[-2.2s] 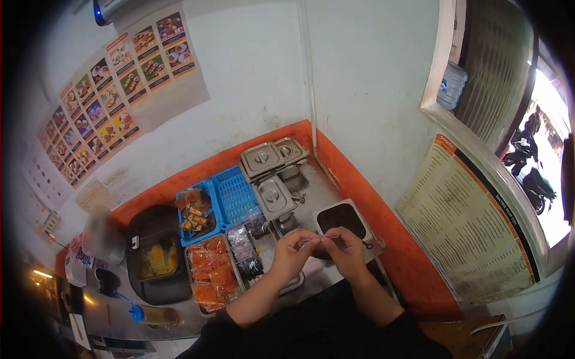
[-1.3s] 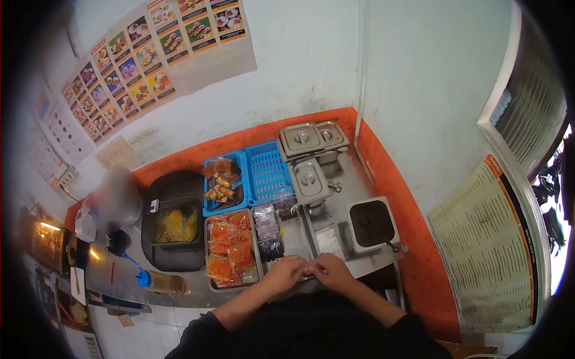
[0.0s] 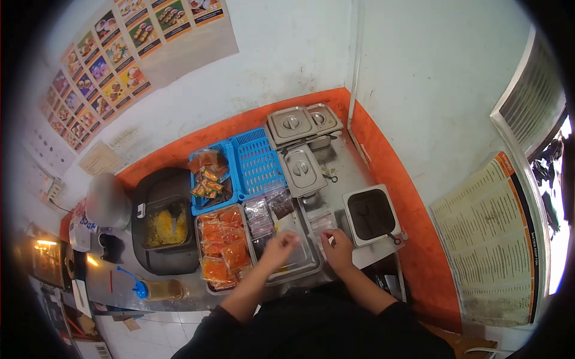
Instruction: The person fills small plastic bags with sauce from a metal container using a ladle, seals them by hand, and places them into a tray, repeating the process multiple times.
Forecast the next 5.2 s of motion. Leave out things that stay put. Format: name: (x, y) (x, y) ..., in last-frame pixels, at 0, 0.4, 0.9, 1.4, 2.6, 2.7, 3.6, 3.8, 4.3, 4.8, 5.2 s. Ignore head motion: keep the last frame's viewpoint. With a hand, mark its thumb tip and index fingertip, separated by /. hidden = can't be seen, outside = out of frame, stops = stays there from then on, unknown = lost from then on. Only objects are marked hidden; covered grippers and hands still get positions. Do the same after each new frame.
black ladle: (381, 229) (381, 229) (381, 229) (381, 229) (372, 229) (366, 231) (397, 214) (402, 209) (391, 212) (388, 210) (394, 207)
small clear sauce bag: (303, 241) (318, 246) (329, 266) (335, 256) (325, 241) (325, 241) (358, 201) (366, 200) stops
left hand: (297, 240)/(295, 238) (310, 248)/(310, 254) (331, 264)/(322, 269) (332, 258)/(324, 257) (335, 256)/(327, 229) (335, 255)/(326, 229) (366, 209)/(359, 188) (374, 210)/(367, 189) (377, 206)/(370, 186) (372, 203)/(367, 184) (371, 205)/(366, 185)
right hand: (323, 237)/(325, 233) (331, 235)/(338, 229) (333, 265)/(335, 261) (336, 259)/(330, 250) (379, 240)/(381, 236) (373, 240)/(373, 235) (419, 246)/(419, 240) (431, 241)/(429, 235) (419, 240)/(418, 233) (412, 242)/(412, 235) (417, 237)/(417, 231)

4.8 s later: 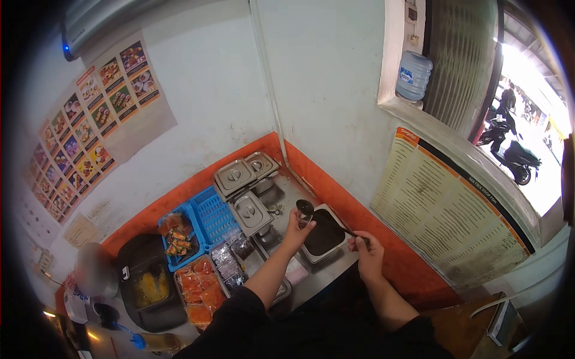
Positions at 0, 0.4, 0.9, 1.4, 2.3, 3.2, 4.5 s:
black ladle: (332, 223) (340, 220) (337, 237) stops
small clear sauce bag: (304, 221) (304, 221) (304, 254) (307, 250) (277, 295) (236, 241) (240, 245)
small clear sauce bag: hidden hidden hidden hidden hidden (285, 260) (293, 274)
left hand: (314, 221)/(304, 207) (313, 223)/(303, 208) (301, 240)/(316, 227) (302, 248)/(302, 245) (269, 296)/(266, 293) (234, 241)/(225, 235) (294, 279)/(287, 285)
right hand: (357, 241)/(355, 235) (365, 236)/(364, 231) (311, 249)/(309, 243) (310, 245)/(310, 240) (274, 293)/(272, 289) (288, 265)/(288, 262) (304, 279)/(300, 274)

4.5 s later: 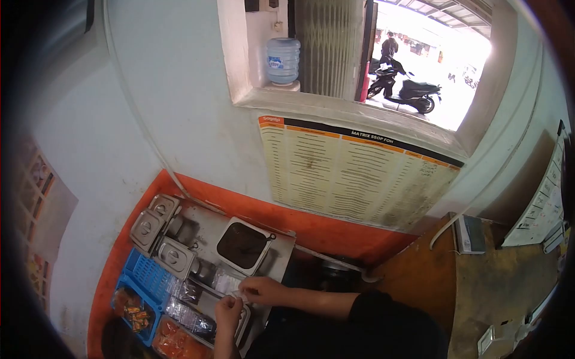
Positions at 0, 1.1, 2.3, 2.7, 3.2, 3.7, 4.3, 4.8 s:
black ladle: (257, 244) (257, 244) (257, 255) (260, 246) (247, 222) (247, 234) (256, 222) (262, 232)
small clear sauce bag: (237, 295) (237, 290) (207, 286) (210, 256) (222, 240) (223, 244) (220, 245) (226, 260)
left hand: (241, 299)/(239, 308) (245, 300)/(234, 284) (223, 289)/(200, 278) (223, 258)/(206, 248) (233, 244)/(217, 233) (233, 244)/(219, 234) (232, 246)/(217, 237) (225, 256)/(217, 252)
right hand: (248, 295)/(242, 293) (245, 297)/(241, 291) (263, 259)/(261, 258) (278, 247)/(276, 246) (277, 222)/(272, 221) (273, 238)/(269, 234) (282, 225)/(279, 224) (236, 254)/(236, 246)

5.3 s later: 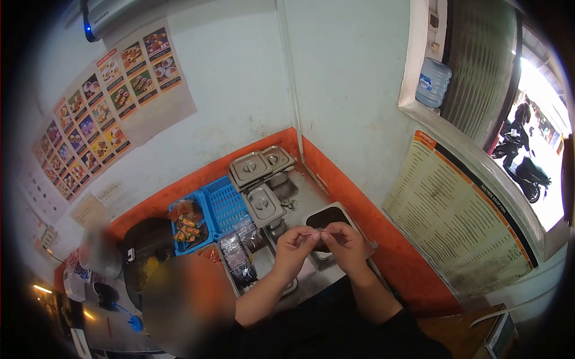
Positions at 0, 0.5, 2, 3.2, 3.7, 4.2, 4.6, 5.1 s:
small clear sauce bag: (320, 242) (303, 248) (249, 237) stops
small clear sauce bag: hidden hidden (294, 255) (276, 281) (283, 280) (287, 277) (296, 271) (309, 267)
left hand: (317, 237)/(317, 234) (288, 242)/(291, 241) (238, 237)/(230, 231) (274, 275)/(273, 282) (281, 277)/(281, 284) (286, 278)/(281, 285) (297, 275)/(289, 276) (308, 281)/(313, 261)
right hand: (326, 235)/(326, 231) (309, 238)/(306, 237) (297, 263)/(298, 258) (277, 284)/(279, 279) (286, 278)/(288, 278) (295, 272)/(299, 271) (300, 271)/(293, 263) (305, 276)/(308, 272)

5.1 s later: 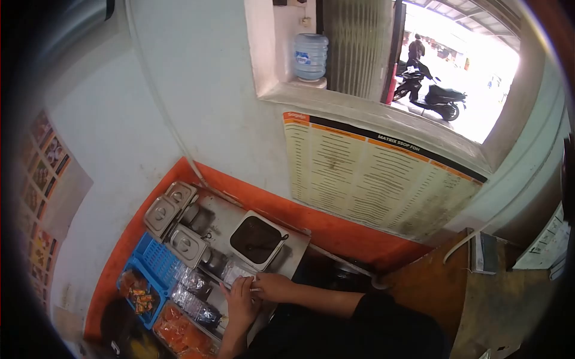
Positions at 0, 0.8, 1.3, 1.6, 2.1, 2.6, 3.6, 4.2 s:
black ladle: (270, 242) (268, 245) (267, 248) (266, 252) (273, 240) (266, 247) (268, 223) (262, 226)
small clear sauce bag: (252, 285) (238, 288) (231, 289) (231, 286) (215, 259) (213, 272) (231, 240) (237, 235)
left hand: (259, 298)/(251, 279) (249, 295)/(228, 278) (242, 293)/(222, 277) (242, 289)/(220, 274) (227, 260)/(206, 247) (224, 273)/(202, 261) (238, 241)/(222, 227) (246, 236)/(231, 223)
right hand: (254, 295)/(255, 289) (278, 244)/(282, 236) (276, 255)/(275, 249) (276, 256)/(273, 255) (293, 242)/(291, 240) (273, 248)/(274, 242) (298, 227)/(294, 226) (288, 231)/(285, 227)

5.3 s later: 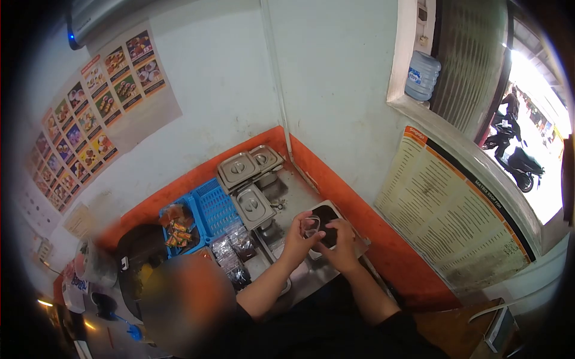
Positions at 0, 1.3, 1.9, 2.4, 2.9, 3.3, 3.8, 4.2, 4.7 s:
small clear sauce bag: (311, 229) (261, 258) (261, 259) (257, 265) (268, 296) (252, 255) (242, 248) stops
small clear plastic bag: hidden hidden hidden hidden hidden (284, 254) (286, 253) (267, 272) (273, 283)
left hand: (322, 235)/(312, 214) (256, 256)/(257, 253) (250, 256)/(251, 252) (255, 265)/(253, 264) (263, 295)/(263, 293) (245, 254)/(244, 253) (234, 239)/(228, 232) (265, 271)/(271, 273) (274, 279)/(271, 287)
right hand: (327, 229)/(331, 222) (264, 253)/(261, 248) (267, 249)/(263, 248) (259, 260)/(258, 259) (268, 293)/(268, 291) (287, 276)/(285, 272) (290, 259)/(289, 255) (271, 262)/(272, 259) (274, 286)/(274, 279)

